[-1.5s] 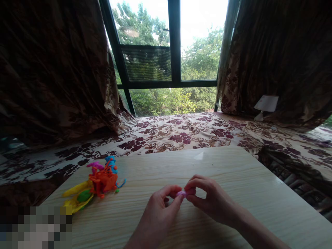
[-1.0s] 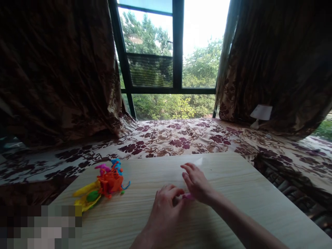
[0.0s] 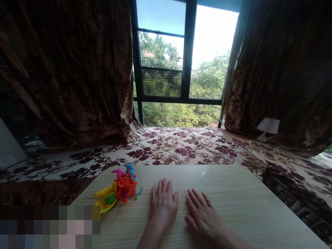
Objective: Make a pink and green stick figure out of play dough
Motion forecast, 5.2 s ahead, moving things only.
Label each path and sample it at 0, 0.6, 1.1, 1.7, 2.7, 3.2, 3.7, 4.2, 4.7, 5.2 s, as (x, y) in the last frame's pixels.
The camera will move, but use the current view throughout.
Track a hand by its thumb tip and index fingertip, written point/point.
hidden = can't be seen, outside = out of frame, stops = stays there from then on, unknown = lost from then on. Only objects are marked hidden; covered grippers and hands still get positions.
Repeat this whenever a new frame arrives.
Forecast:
pink play dough: hidden (188, 203) hidden hidden (191, 211) (214, 219) (217, 225) (221, 231) (225, 238) (225, 235)
right hand: (186, 217)/(185, 196) (182, 202)/(184, 185) (182, 202)/(183, 185) (182, 200)/(183, 185) (188, 195)/(186, 190) (220, 221)/(216, 218) (188, 188)/(188, 176) (186, 200)/(185, 185) (182, 221)/(181, 198) (181, 225)/(180, 199)

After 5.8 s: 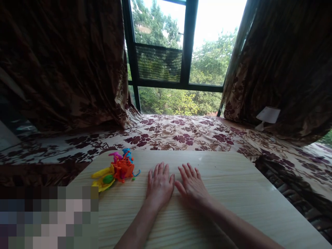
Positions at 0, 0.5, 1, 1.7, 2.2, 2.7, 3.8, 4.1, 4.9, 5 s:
pink play dough: hidden hidden hidden (217, 210) (215, 204) hidden (200, 221) (200, 216) (204, 209) (202, 203)
right hand: (177, 185)/(179, 170) (176, 188)/(178, 172) (177, 184)/(180, 169) (176, 199)/(177, 179) (176, 194)/(178, 175) (178, 185)/(179, 170) (194, 194)/(192, 178) (195, 183)/(194, 169) (208, 183)/(202, 170) (206, 177)/(201, 165)

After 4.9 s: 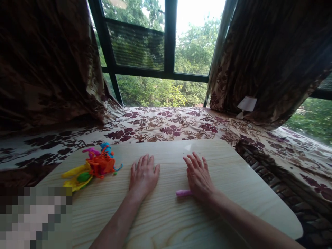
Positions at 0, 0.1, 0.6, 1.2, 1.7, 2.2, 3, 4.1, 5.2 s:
pink play dough: (185, 193) (184, 188) (183, 188) (182, 189) (181, 194) (181, 197) (181, 184) (181, 179) (180, 168)
right hand: (189, 169)/(184, 158) (188, 164)/(183, 154) (187, 165)/(182, 153) (186, 167)/(181, 153) (184, 174)/(177, 159) (185, 172)/(181, 159) (181, 158)/(178, 148) (191, 167)/(187, 162) (183, 150)/(182, 142)

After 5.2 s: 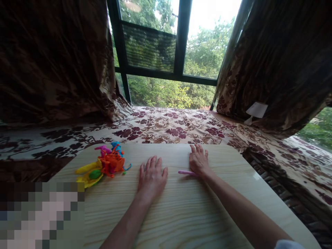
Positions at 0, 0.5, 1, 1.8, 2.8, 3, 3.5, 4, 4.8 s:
pink play dough: (189, 173) (190, 172) (190, 176) (190, 176) (189, 187) (189, 190) (189, 189) (189, 190) (188, 178)

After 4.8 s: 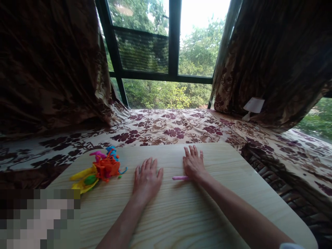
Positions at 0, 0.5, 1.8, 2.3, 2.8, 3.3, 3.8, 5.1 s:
pink play dough: (183, 178) (186, 193) (183, 174) (181, 173) (181, 172) (182, 175) (185, 174) (183, 188)
right hand: (186, 158)/(186, 148) (193, 168)/(187, 160) (187, 180)/(184, 168) (189, 176)/(185, 173) (188, 177)/(185, 173) (189, 178)/(186, 175) (187, 179)/(185, 168) (188, 176)/(183, 175)

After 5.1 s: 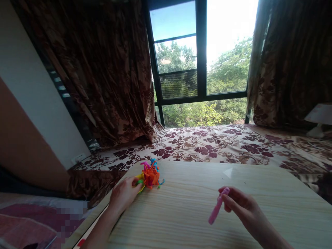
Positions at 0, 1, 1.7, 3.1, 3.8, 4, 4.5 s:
pink play dough: (218, 205) (225, 225) (225, 225) (225, 225) (225, 225) (225, 225) (232, 226)
green play dough: (138, 182) (217, 203) (220, 203) (217, 199) (195, 189) (183, 190) (183, 184)
left hand: (142, 183)/(140, 183) (216, 200)/(221, 200) (217, 202)/(223, 202) (212, 197)/(215, 209) (198, 191)/(196, 188) (185, 190)/(185, 191) (227, 215)/(221, 220)
right hand: (224, 195)/(218, 194) (216, 213)/(211, 201) (218, 208)/(216, 207) (217, 209)/(214, 198) (225, 189)/(221, 186) (229, 186)/(225, 187) (228, 193)/(224, 191)

